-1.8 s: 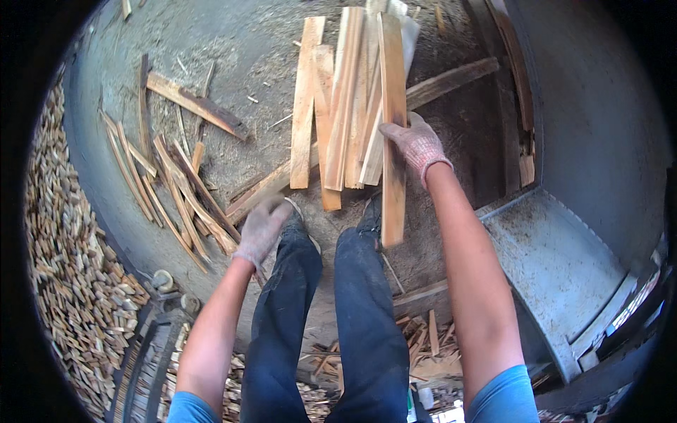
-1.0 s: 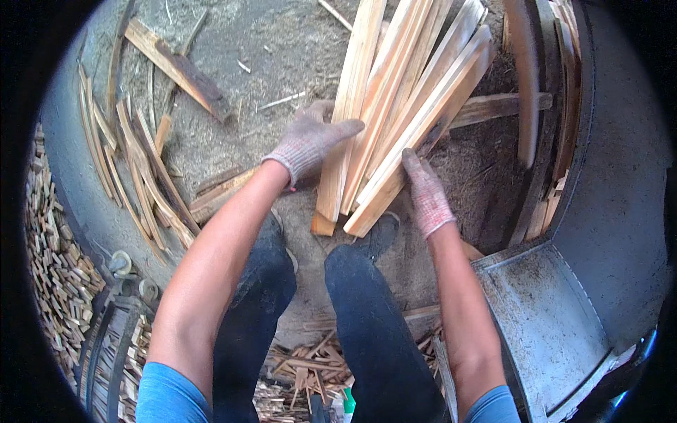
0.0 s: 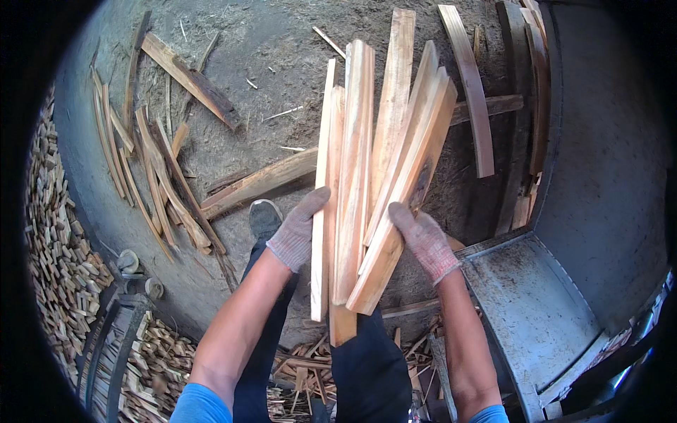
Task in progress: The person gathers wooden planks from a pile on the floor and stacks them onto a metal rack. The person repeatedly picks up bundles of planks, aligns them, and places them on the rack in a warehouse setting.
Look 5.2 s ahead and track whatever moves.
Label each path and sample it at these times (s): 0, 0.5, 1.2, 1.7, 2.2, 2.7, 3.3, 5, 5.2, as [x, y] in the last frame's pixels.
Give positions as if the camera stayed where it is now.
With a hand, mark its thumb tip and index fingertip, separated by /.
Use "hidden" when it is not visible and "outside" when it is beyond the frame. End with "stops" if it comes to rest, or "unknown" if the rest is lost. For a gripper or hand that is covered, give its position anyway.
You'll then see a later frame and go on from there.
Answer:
bundle of wooden planks: [370, 180] [378, 208] [338, 281] [152, 356] hidden hidden hidden hidden hidden
left hand: [325, 188]/[348, 192] [349, 244]/[358, 237] [324, 290]/[342, 285] outside/[168, 355] unknown
right hand: [387, 208]/[394, 214] [389, 221]/[392, 209] [341, 288]/[335, 284] outside/[260, 399] unknown

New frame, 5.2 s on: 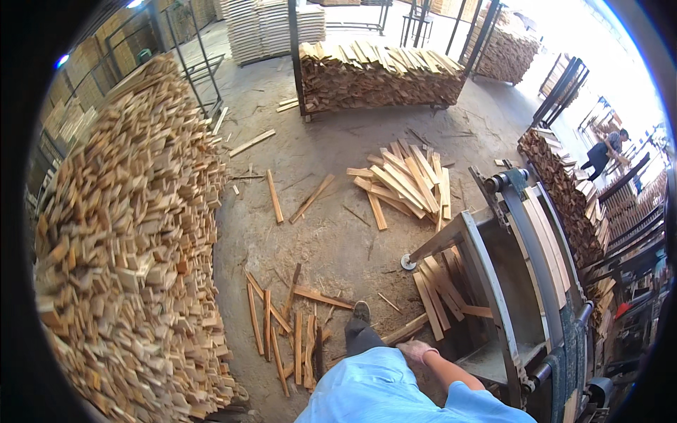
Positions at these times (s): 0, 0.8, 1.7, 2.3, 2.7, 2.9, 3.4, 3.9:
right hand: [401, 347]/[405, 348] [409, 312]/[408, 324] [360, 240]/[355, 252] [358, 204]/[361, 223] [372, 222]/[382, 239] [375, 212]/[375, 226] [393, 204]/[382, 210] [395, 201]/[383, 213]

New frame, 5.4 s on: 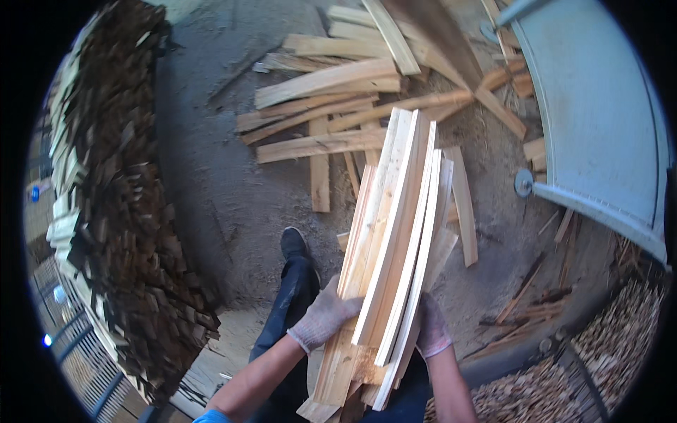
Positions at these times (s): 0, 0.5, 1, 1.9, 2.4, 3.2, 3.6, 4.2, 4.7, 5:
bundle of pale wooden planks: [391, 254] [223, 228] [55, 321] [79, 298] [97, 254] [86, 270] stops
left hand: [369, 301]/[350, 280] [280, 359]/[265, 310] [77, 371]/[89, 347] [78, 291]/[87, 310] [88, 281]/[88, 292] [99, 274]/[89, 268] [122, 285]/[110, 276] [229, 377]/[206, 355] [198, 327]/[194, 303] [201, 304]/[192, 272]
right hand: [426, 296]/[408, 287] [353, 325]/[347, 277] [49, 321]/[66, 296] [99, 321]/[72, 298] [145, 340]/[130, 311] [99, 270]/[92, 241] [354, 342]/[370, 325] [453, 365]/[456, 358] [413, 373]/[411, 373] [377, 333]/[389, 322]

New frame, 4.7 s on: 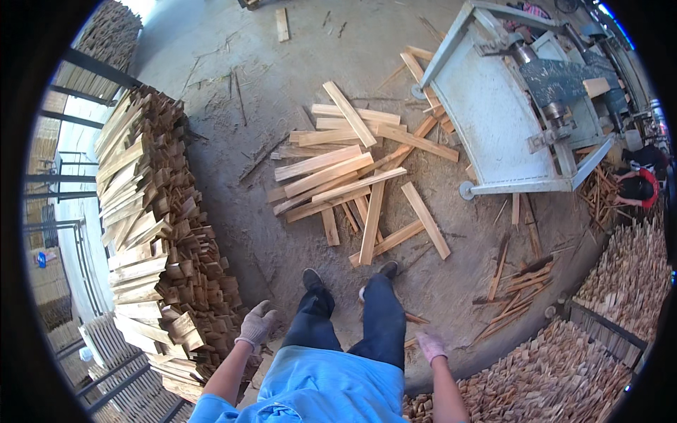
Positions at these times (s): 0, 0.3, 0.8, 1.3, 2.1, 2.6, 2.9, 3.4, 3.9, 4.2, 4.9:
pair of pale wooden planks: [365, 196] [365, 196] [356, 194] [335, 208] [311, 208] [263, 187] [109, 183] hidden hidden hidden hidden
left hand: [273, 313]/[265, 304] [275, 296]/[264, 283] [321, 214]/[318, 197] [334, 240]/[331, 230] [320, 258]/[317, 244] [291, 256]/[282, 249] [183, 259]/[180, 260] [264, 263]/[261, 255] [308, 245]/[302, 235] [310, 233]/[305, 225] [294, 205]/[297, 199]
right hand: [415, 330]/[416, 333] [381, 303]/[389, 299] [367, 239]/[389, 234] [346, 241]/[348, 242] [331, 243]/[328, 250] [286, 241]/[305, 234] [144, 250]/[149, 231] [278, 221]/[285, 223] [366, 241]/[373, 244] [340, 206]/[338, 214] [331, 185]/[333, 190]

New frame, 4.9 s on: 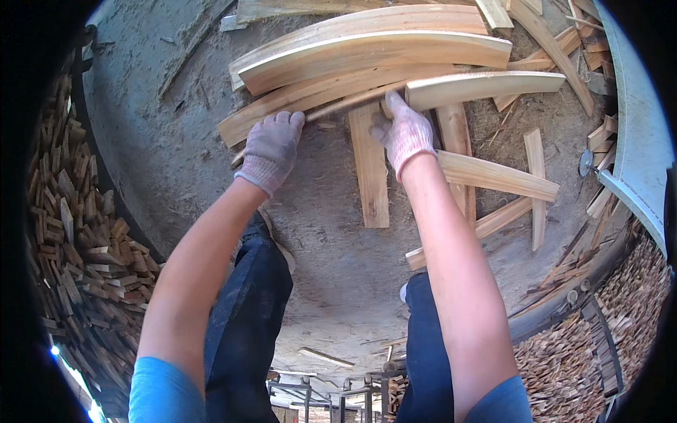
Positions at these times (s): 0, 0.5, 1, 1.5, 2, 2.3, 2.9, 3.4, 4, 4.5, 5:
pair of narrow bark-edged planks: [338, 106] [370, 241] [429, 282] [470, 303] [456, 302] stops
bundle of wide wooden planks: hidden hidden [478, 148] [478, 148] [483, 154] [499, 193] [481, 167] stops
stack of tan wooden planks: hidden [397, 41] [397, 41] [397, 41] [397, 41] [397, 41] [397, 41] [397, 41] [372, 27] [367, 41] [385, 68]
pale wooden plank: [537, 188] [537, 188] [537, 188] [537, 188] [537, 188] [537, 188] [537, 202] [501, 231] [485, 197] stops
left hand: [296, 134]/[302, 117] [328, 293]/[339, 273] [397, 387]/[376, 349] [396, 276]/[396, 217] [424, 171]/[455, 119] [416, 238]/[434, 171] [414, 202]/[430, 149] [372, 152]/[372, 90] [327, 9]/outside [331, 23]/[316, 11] [351, 89]/[319, 50]
right hand: [394, 95]/[392, 103] [325, 355]/[339, 343] [389, 356]/[383, 338] [444, 325]/[463, 315] [428, 207]/[443, 197] [424, 274]/[428, 269] [520, 222]/[535, 205] [485, 238]/[494, 228] [329, 136]/[331, 140] [340, 71]/[310, 88] [357, 87]/[327, 94]

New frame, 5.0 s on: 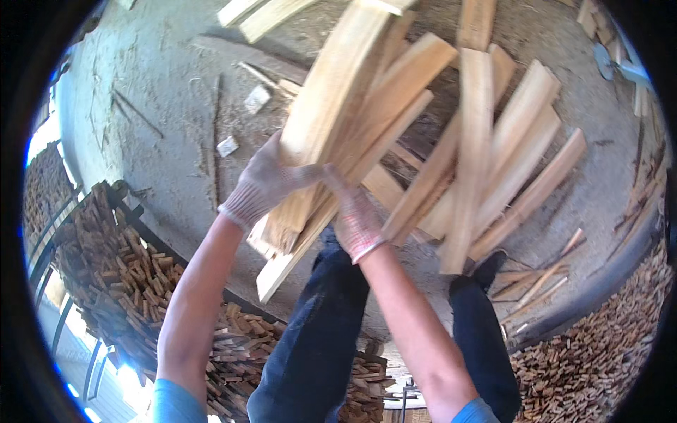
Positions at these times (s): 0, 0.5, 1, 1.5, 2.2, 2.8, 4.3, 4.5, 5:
bundle of wide wooden planks: [497, 159] [497, 159] [509, 184] [510, 179] [518, 277] outside hidden hidden hidden
stack of tan wooden planks: [338, 137] [515, 204] [500, 175] [501, 177] [519, 269] [186, 396] hidden hidden hidden
left hand: [326, 173]/[292, 142] [478, 255]/[443, 214] [473, 135]/[426, 105] [489, 141]/[462, 126] [486, 280]/[460, 241] outside/[232, 413] [103, 365]/[79, 332] [55, 329]/[38, 283] [63, 160]/[77, 114]
right hand: [329, 168]/[324, 168] [488, 248]/[482, 235] [527, 204]/[517, 198] [533, 192]/[503, 182] [522, 286]/[504, 259] outside/[324, 404] [425, 395]/[454, 371] [370, 384]/[398, 367] [201, 184]/[224, 198]

